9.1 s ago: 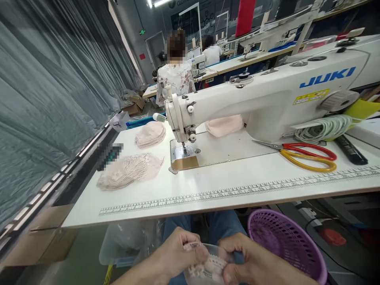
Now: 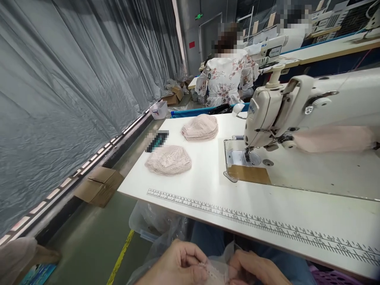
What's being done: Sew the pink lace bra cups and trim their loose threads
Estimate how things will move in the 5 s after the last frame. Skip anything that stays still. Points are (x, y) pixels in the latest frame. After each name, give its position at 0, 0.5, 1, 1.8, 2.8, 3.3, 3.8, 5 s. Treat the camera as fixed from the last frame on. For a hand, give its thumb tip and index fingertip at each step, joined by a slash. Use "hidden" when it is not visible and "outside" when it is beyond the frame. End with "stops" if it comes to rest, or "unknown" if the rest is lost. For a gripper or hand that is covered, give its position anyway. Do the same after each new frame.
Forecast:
pink lace bra cup with mesh lining: (217, 271) outside (217, 284) outside outside outside outside outside
left hand: (209, 274)/(205, 272) outside (200, 280)/outside outside outside outside outside outside

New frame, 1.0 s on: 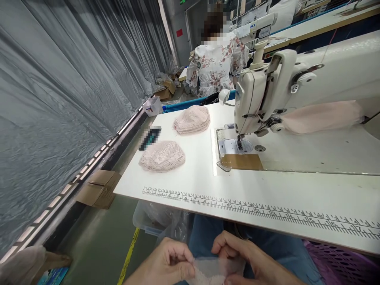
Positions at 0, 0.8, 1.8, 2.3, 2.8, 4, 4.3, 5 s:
pink lace bra cup with mesh lining: (214, 272) outside outside outside outside outside outside outside
left hand: (196, 271)/(195, 277) outside outside outside outside outside outside outside
right hand: outside/(216, 259) outside outside outside outside outside outside outside

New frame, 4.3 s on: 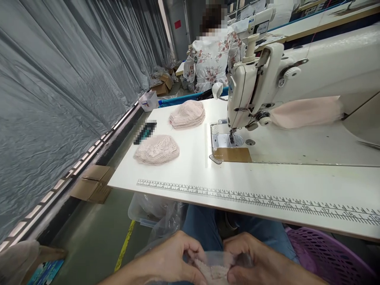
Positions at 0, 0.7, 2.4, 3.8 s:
left hand: outside/(207, 278) (214, 284)/(191, 269) outside/(217, 274) outside/(204, 275)

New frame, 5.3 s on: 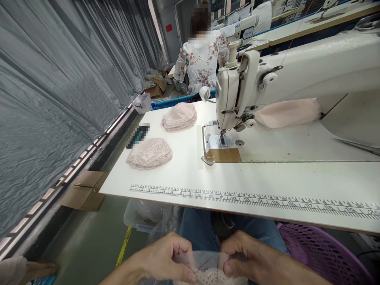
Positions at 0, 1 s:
pink lace bra cup with mesh lining: (209, 270) (216, 261)
left hand: outside/(189, 276) (203, 275)/(186, 264)
right hand: (221, 273)/(232, 284) (219, 236)/(232, 258)

